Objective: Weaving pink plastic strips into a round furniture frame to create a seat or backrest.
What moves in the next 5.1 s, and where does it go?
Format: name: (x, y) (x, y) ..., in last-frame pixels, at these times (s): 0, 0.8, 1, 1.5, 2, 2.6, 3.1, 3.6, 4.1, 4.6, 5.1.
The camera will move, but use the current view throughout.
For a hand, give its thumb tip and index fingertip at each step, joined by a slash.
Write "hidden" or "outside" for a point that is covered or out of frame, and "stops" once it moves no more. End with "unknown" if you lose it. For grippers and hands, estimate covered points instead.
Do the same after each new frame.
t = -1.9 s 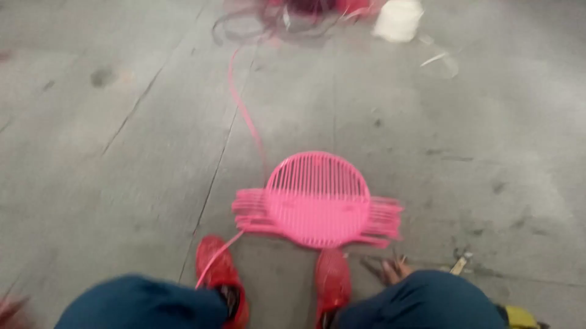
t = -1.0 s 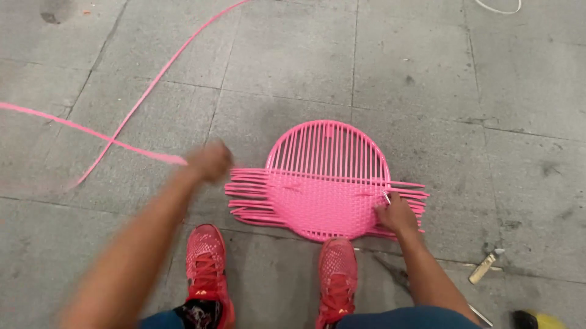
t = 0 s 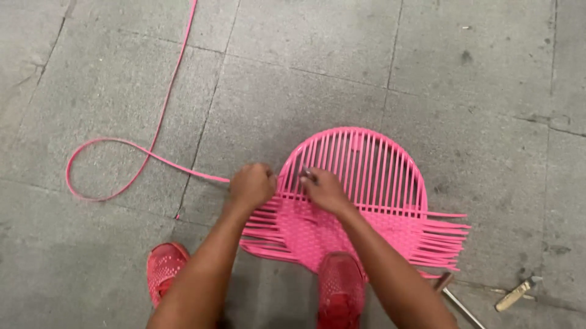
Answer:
long pink plastic strip: (188, 171) (194, 175) (197, 166) (203, 168) (202, 169) (192, 171) (196, 167) (199, 174) (210, 180) (208, 173) (210, 170)
blue-handled weaving pick: (311, 177) (311, 168) (325, 167) (344, 173) (365, 178) (371, 182) (394, 177) (425, 184) (434, 195) (452, 205) (458, 212)
left hand: (276, 177)/(274, 175) (259, 178)/(255, 174) (263, 177)/(259, 174) (267, 179)/(265, 177) (264, 182)/(260, 179) (246, 181)/(247, 177) (252, 181)/(250, 179) (258, 185)/(256, 180) (265, 186)/(263, 181) (256, 181)/(256, 177) (254, 178)/(256, 175)
right hand: (307, 180)/(307, 184) (299, 177)/(312, 177) (307, 184)/(323, 176) (327, 186)/(346, 176) (349, 194)/(369, 183) (353, 196)/(376, 187) (374, 193)/(398, 182) (399, 198)/(427, 189) (426, 199)/(439, 194) (424, 196)/(424, 197) (423, 193)/(425, 196)

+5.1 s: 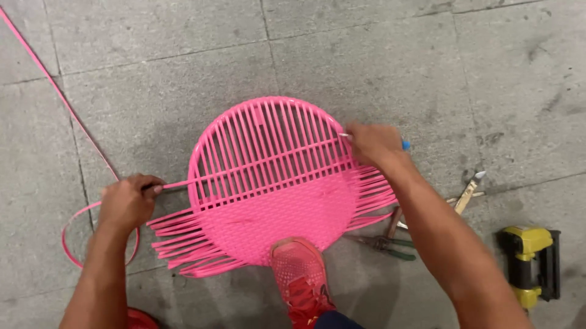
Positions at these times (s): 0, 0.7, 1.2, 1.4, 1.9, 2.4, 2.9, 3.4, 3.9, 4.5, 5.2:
long pink plastic strip: (92, 207) (94, 206) (105, 220) (110, 218) (124, 208) (146, 202) (160, 214) (170, 219) (177, 203) (182, 204) (176, 203)
blue-handled weaving pick: (380, 142) (367, 133) (376, 137) (413, 120) (279, 164) (275, 145) (286, 170) (326, 141) (329, 153) (358, 135) (364, 152)
left hand: (157, 189)/(159, 184) (160, 187)/(163, 181) (172, 190)/(170, 185) (177, 192)/(174, 188) (179, 193)/(189, 179) (206, 185)/(220, 171) (213, 199)/(232, 187) (238, 195)/(248, 181) (248, 195)/(266, 176) (278, 188)/(290, 172) (304, 179)/(309, 175)
right hand: (342, 135)/(346, 135) (335, 141)/(354, 137) (366, 148)/(372, 144) (398, 137)/(405, 123) (247, 174)/(246, 171) (244, 161)/(246, 155) (255, 183)/(257, 180) (292, 151)/(293, 150) (296, 165)/(301, 165) (320, 152)/(320, 152) (330, 165)/(334, 164)

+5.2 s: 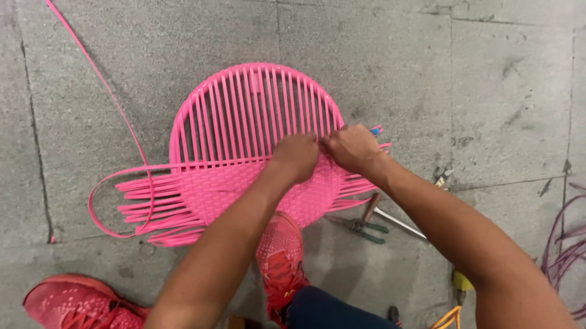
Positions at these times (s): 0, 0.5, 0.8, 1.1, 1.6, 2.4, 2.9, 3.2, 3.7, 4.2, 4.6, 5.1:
long pink plastic strip: (165, 166) (160, 169) (154, 162) (146, 167) (131, 171) (94, 187) (88, 163) (67, 149) (24, 120) (37, 147) (31, 139) (31, 145)
blue-handled weaving pick: (364, 133) (348, 140) (350, 143) (345, 144) (347, 227) (253, 239) (168, 251) (186, 220) (211, 173) (234, 132) (187, 125) (191, 135)
green-handled snips: (361, 227) (361, 227) (361, 227) (361, 227) (361, 227) (274, 215) (129, 225) (281, 210) (344, 261) stops
left hand: (303, 155)/(307, 152) (306, 164)/(327, 145) (308, 160)/(327, 146) (316, 153)/(315, 148) (255, 223)/(257, 209) (75, 192)/(74, 189) (75, 207)/(76, 203) outside (109, 154)/(122, 146) (152, 147)/(148, 147) (159, 141)/(152, 142) (157, 146)/(149, 146)
right hand: (330, 144)/(333, 143) (347, 143)/(350, 140) (349, 149)/(350, 145) (343, 148)/(345, 144) (345, 222)/(349, 207) (272, 221)/(268, 207) (133, 211)/(137, 232) (279, 224)/(280, 209) (298, 200)/(298, 192) (198, 145)/(203, 143) (179, 133)/(192, 135) (180, 144)/(196, 141)

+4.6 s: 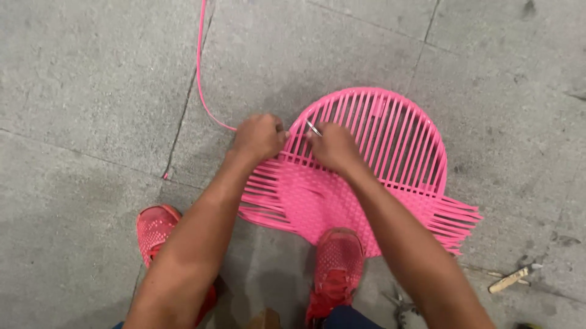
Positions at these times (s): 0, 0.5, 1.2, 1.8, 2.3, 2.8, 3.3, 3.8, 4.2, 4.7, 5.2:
long pink plastic strip: (203, 101) (199, 105) (211, 105) (208, 101) (194, 93) (201, 92) (206, 95) (205, 96) (204, 102) (214, 113) (231, 118)
blue-handled weaving pick: (316, 130) (312, 138) (324, 133) (330, 132) (344, 135) (374, 166) (397, 169) (417, 177) (445, 184) (482, 193) (486, 190)
left hand: (286, 134)/(278, 133) (281, 138)/(273, 134) (287, 136)/(283, 135) (268, 135)/(272, 130) (256, 126)/(256, 123) (257, 129)/(262, 127) (258, 129)/(259, 129) (253, 129)/(256, 128) (257, 131)/(256, 130) (260, 139)/(259, 137) (274, 140)/(266, 135)
right hand: (308, 134)/(315, 139) (301, 143)/(313, 144) (314, 134)/(320, 137) (314, 133)/(323, 140) (324, 145)/(345, 133) (346, 151)/(367, 142) (372, 160)/(398, 151) (396, 165)/(426, 156) (414, 170)/(445, 165) (450, 177)/(449, 178) (444, 178)/(446, 178)

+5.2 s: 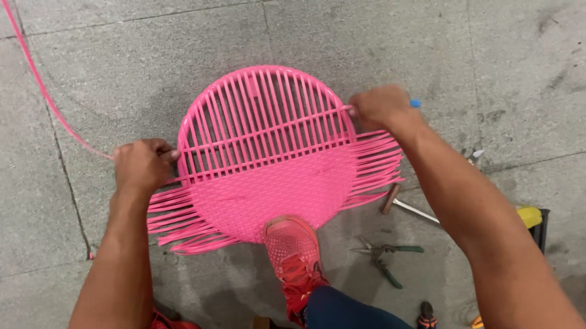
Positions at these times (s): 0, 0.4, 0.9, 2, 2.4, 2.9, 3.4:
long pink plastic strip: (105, 155) (103, 156) (105, 153) (147, 173) (158, 170) (153, 174) (157, 179)
blue-handled weaving pick: (396, 105) (372, 101) (451, 103) (282, 145) (315, 113) (327, 115) (326, 131)
left hand: (177, 153)/(169, 151) (172, 155)/(166, 153) (172, 157)/(170, 154) (206, 168)/(219, 159) (233, 166)/(245, 142) (226, 155)/(261, 143) (265, 163)/(272, 161)
right hand: (355, 112)/(359, 111) (376, 110)/(380, 106) (403, 113)/(407, 109) (248, 156)/(253, 157) (272, 131)/(276, 133) (295, 136)/(301, 133) (297, 149)/(306, 152)

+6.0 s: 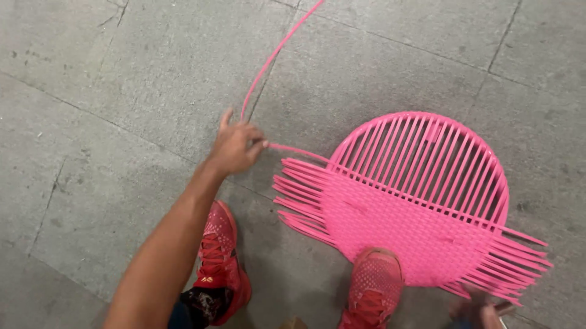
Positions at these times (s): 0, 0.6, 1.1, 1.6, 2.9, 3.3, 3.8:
long pink plastic strip: (256, 80) (303, 84) (274, 83) (102, 19) (135, 89) (208, 98) (215, 123)
blue-handled weaving pick: hidden (310, 232) hidden hidden hidden (361, 202) (399, 166)
green-handled snips: hidden (309, 200) (367, 241) outside hidden hidden outside
left hand: (267, 147)/(267, 145) (281, 161)/(278, 163) (195, 135)/(203, 137) (71, 200)/(90, 188) (128, 243)/(147, 223) (342, 202)/(351, 190) (330, 138)/(325, 138)

